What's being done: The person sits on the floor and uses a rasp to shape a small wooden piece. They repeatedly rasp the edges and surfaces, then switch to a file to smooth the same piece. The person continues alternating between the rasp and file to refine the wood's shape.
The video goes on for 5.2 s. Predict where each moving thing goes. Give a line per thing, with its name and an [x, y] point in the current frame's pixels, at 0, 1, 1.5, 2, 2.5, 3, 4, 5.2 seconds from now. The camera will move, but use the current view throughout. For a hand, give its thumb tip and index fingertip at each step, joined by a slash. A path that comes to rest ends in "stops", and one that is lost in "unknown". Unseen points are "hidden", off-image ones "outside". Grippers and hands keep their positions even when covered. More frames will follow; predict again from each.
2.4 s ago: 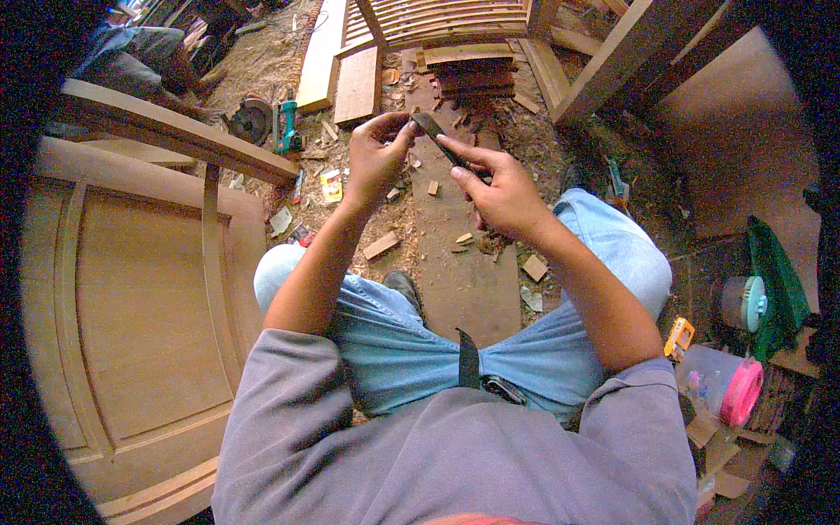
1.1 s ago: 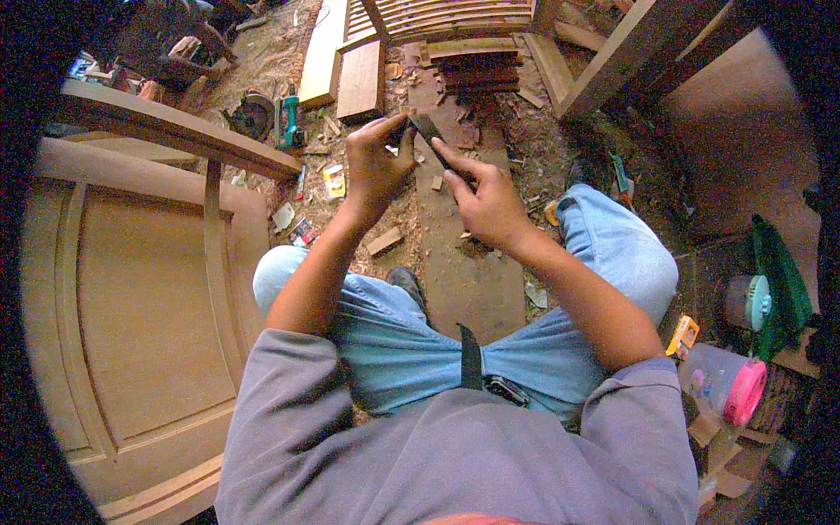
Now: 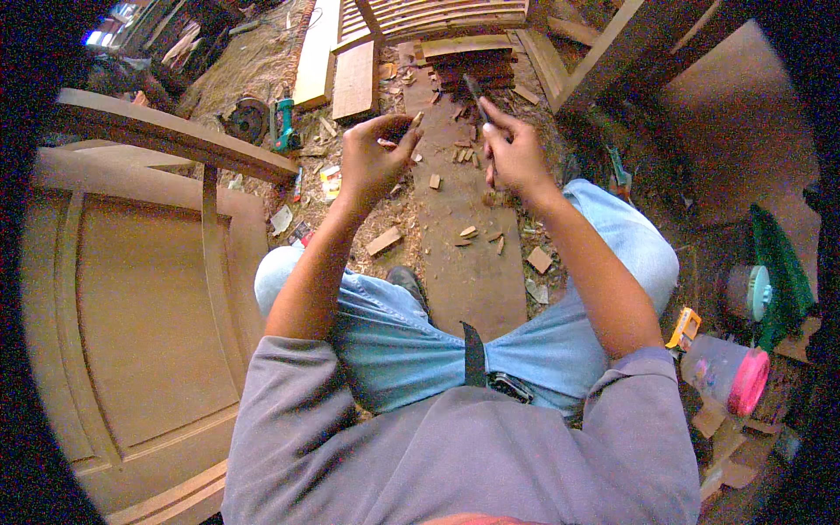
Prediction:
steel chisel with worn wooden handle: [487, 129] [460, 153] [455, 153] [459, 164] [451, 161] [457, 161] [459, 159] [454, 169]
small wooden peg: [416, 121] [405, 105] [397, 100] [397, 106] [399, 106] [401, 108] stops
left hand: [421, 130]/[415, 121] [405, 118]/[406, 107] [392, 106]/[399, 100] [394, 111]/[400, 105] [404, 117]/[402, 110] [406, 119]/[403, 113] stops
right hand: [483, 128]/[477, 101] [455, 165]/[440, 132] [454, 168]/[435, 132] [454, 169]/[435, 134] [446, 169]/[430, 134] [446, 160]/[426, 128] [453, 163]/[437, 125] [447, 161]/[436, 133]

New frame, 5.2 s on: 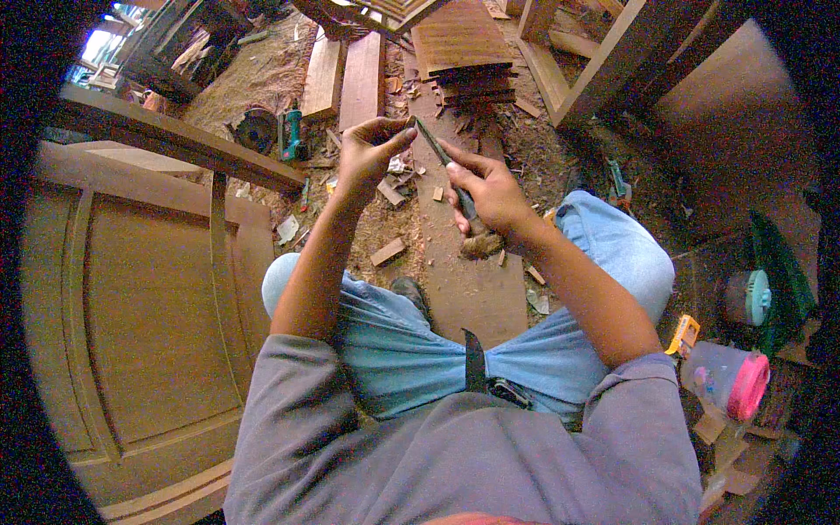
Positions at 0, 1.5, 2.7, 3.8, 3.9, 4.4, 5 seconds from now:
steel chisel with worn wooden handle: [455, 180] [460, 164] [489, 144] [504, 137] [482, 150] [458, 177] [481, 156]
small wooden peg: [409, 122] [412, 119] [414, 133] [429, 141] [423, 132] [418, 134] [415, 134]
left hand: [416, 133]/[412, 125] [414, 126]/[414, 120] [414, 139]/[411, 134] [425, 145]/[424, 144] [420, 141]/[418, 136] [411, 142]/[410, 144] [413, 141]/[411, 136]
right hand: [449, 172]/[439, 145] [459, 174]/[443, 142] [484, 141]/[479, 117] [497, 128]/[493, 105] [479, 149]/[471, 122] [456, 187]/[443, 160] [479, 154]/[468, 129]

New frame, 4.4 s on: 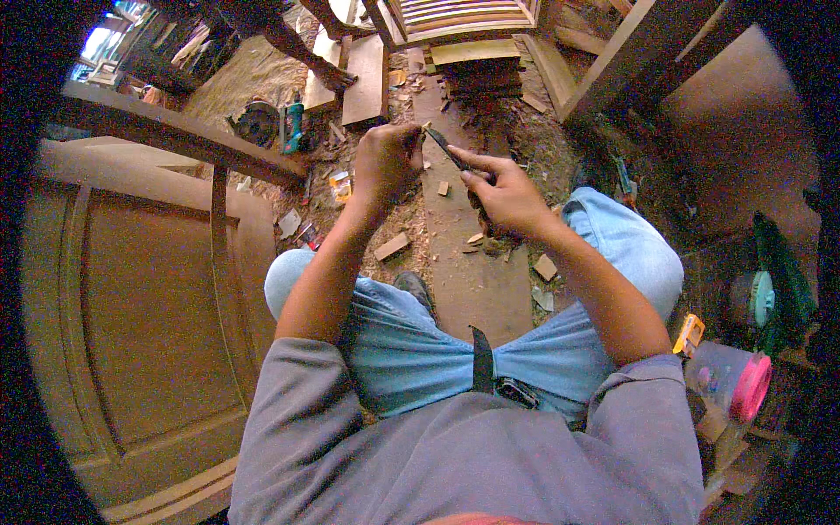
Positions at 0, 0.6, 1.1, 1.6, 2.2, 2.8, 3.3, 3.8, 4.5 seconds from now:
steel chisel with worn wooden handle: [466, 172] [489, 151] [468, 176] [560, 126] [473, 164] [474, 165] [472, 180] [478, 171] [499, 137]
small wooden peg: [425, 127] [422, 127] [428, 129] [433, 129] [425, 119] [422, 115] [429, 125] [432, 121] [447, 116]
left hand: [418, 135]/[417, 137] [421, 134]/[418, 129] [425, 137]/[420, 129] [433, 138]/[427, 130] [427, 127]/[421, 118] [424, 124]/[421, 113] [429, 132]/[426, 123] [430, 130]/[428, 122] [440, 128]/[439, 120]
right hand: [464, 182]/[451, 154] [487, 149]/[477, 123] [464, 179]/[453, 152] [562, 97]/[564, 83] [470, 174]/[456, 143] [470, 174]/[456, 142] [464, 177]/[450, 155] [464, 168]/[454, 137] [491, 131]/[488, 101]

